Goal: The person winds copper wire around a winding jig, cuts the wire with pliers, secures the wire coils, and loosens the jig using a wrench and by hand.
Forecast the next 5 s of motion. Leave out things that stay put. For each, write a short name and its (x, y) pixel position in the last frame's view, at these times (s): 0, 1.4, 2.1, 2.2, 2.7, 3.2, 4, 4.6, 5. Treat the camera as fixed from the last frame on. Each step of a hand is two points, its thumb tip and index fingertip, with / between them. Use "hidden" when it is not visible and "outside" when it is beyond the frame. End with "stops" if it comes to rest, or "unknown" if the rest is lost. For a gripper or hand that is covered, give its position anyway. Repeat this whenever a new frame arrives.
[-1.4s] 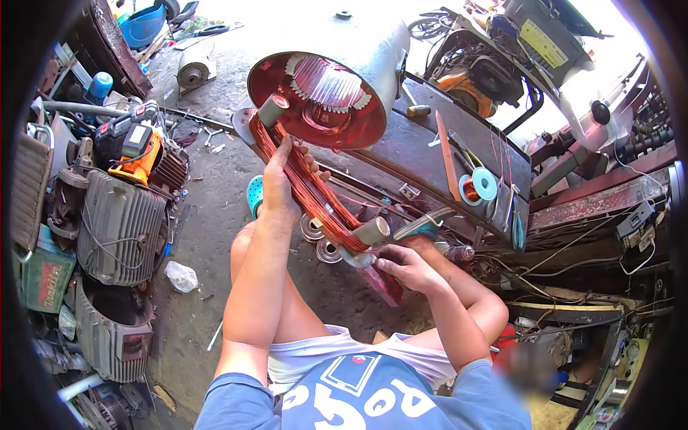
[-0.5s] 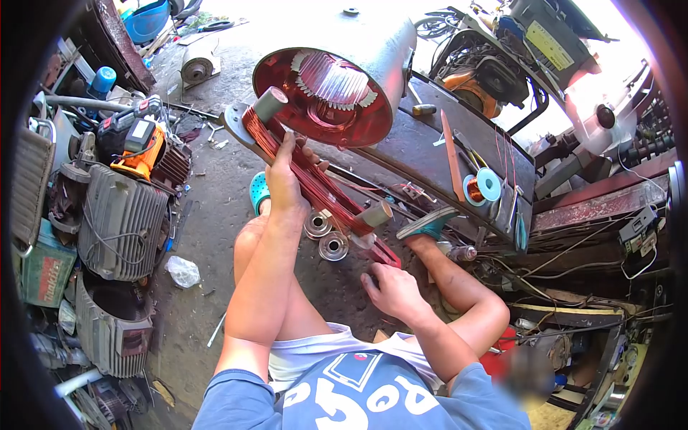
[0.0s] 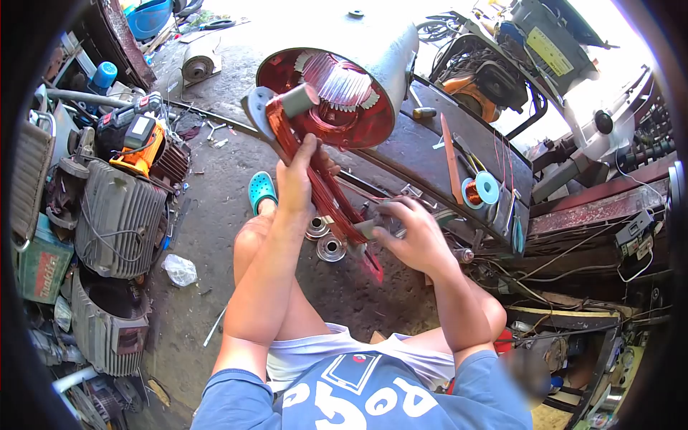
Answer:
red winding jig with copper wire coil: (319, 183) (289, 230) (289, 234) (289, 233) (288, 231) (289, 231) (291, 230) (288, 236) (290, 236)
left hand: (308, 137)/(319, 143) (265, 181)/(276, 194) (277, 181)/(280, 197) (278, 181)/(281, 198) (272, 185)/(274, 197) (278, 191)/(277, 198) (283, 192)/(282, 196) (270, 193)/(274, 199) (267, 193)/(272, 200)
right hand: (380, 232)/(385, 211) (301, 267)/(300, 255) (308, 264)/(296, 255) (308, 263)/(297, 252) (313, 264)/(306, 238) (314, 263)/(303, 239) (319, 262)/(319, 244) (334, 274)/(324, 248) (334, 276)/(332, 240)

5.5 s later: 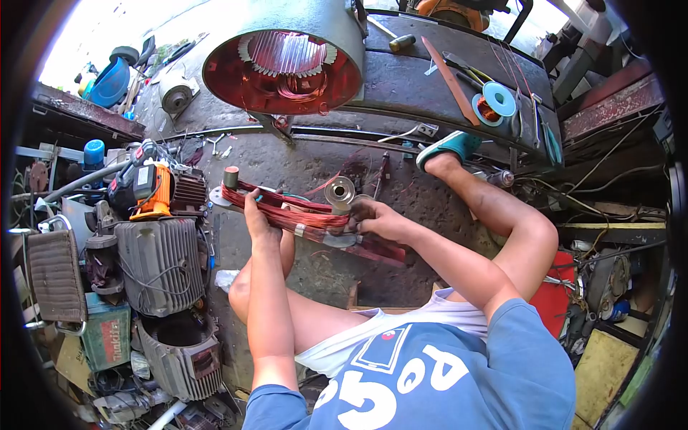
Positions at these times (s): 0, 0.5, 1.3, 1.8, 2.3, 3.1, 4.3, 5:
red winding jig with copper wire coil: (298, 217) (280, 224) (265, 241) (261, 239) (269, 234) (272, 220) (282, 217) (287, 216)
left hand: (254, 190)/(269, 188) (229, 199)/(253, 178) (214, 213)/(233, 189) (214, 212)/(237, 185) (219, 201)/(244, 180) (224, 198)/(246, 178) (243, 197)/(264, 176) (248, 199)/(270, 176)
right hand: (358, 228)/(346, 212) (355, 238)/(341, 235) (335, 277)/(332, 270) (335, 281)/(336, 279) (340, 266)/(349, 266) (344, 240)/(346, 231) (353, 233)/(349, 220) (349, 231)/(349, 220)

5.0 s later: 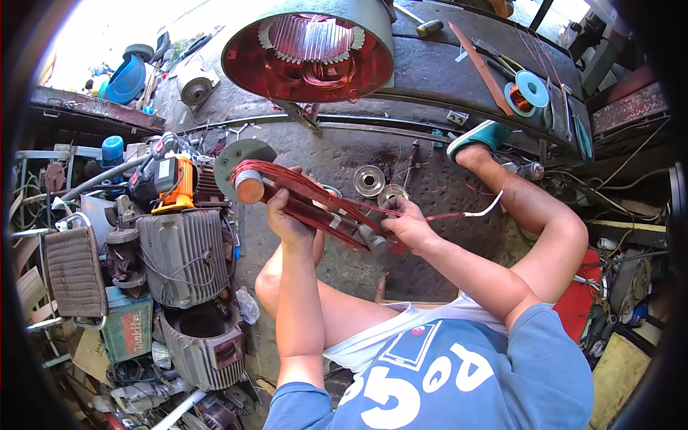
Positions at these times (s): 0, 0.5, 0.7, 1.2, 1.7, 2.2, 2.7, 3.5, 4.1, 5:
red winding jig with copper wire coil: (317, 209) (302, 203) (300, 203) (300, 203) (300, 203) (304, 204) (309, 198) (322, 185) (320, 197) (321, 193)
left hand: (276, 192)/(300, 168) (254, 193)/(266, 176) (250, 196)/(261, 182) (250, 197)/(261, 183) (250, 195)/(261, 181) (260, 192)/(268, 177) (252, 177)/(267, 157) (242, 147)/(281, 119) (243, 157)/(275, 131) (244, 156)/(286, 125)
right hand: (382, 224)/(381, 212) (391, 202)/(386, 202) (391, 199)/(388, 194) (385, 202)/(377, 195) (382, 213)/(369, 200) (365, 240)/(366, 195) (382, 239)/(381, 202) (408, 177)/(394, 187) (394, 205)/(393, 232) (391, 207)/(394, 232)

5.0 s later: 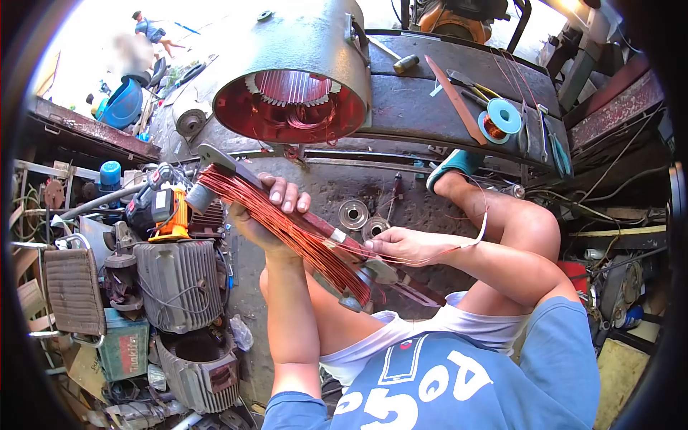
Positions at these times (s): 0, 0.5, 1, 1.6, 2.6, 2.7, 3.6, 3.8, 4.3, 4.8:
red winding jig with copper wire coil: (301, 233) (293, 237) (293, 233) (299, 228) (304, 227) (303, 222) (305, 210) (314, 207) (314, 198) (313, 204)
left hand: (234, 202)/(268, 177) (227, 206)/(256, 182) (228, 203)/(256, 178) (246, 215)/(293, 191) (241, 199)/(281, 176) (236, 197)/(275, 174) (236, 188)/(271, 183) (244, 187)/(271, 175) (264, 182)/(292, 177) (275, 175)/(288, 176)
right hand: (365, 243)/(370, 264) (365, 246)/(363, 240) (366, 243)/(363, 259) (369, 245)/(388, 259) (360, 243)/(369, 264) (362, 231)/(365, 249) (389, 220)/(369, 189) (393, 223)/(372, 186) (395, 216)/(386, 184) (395, 217)/(377, 184)

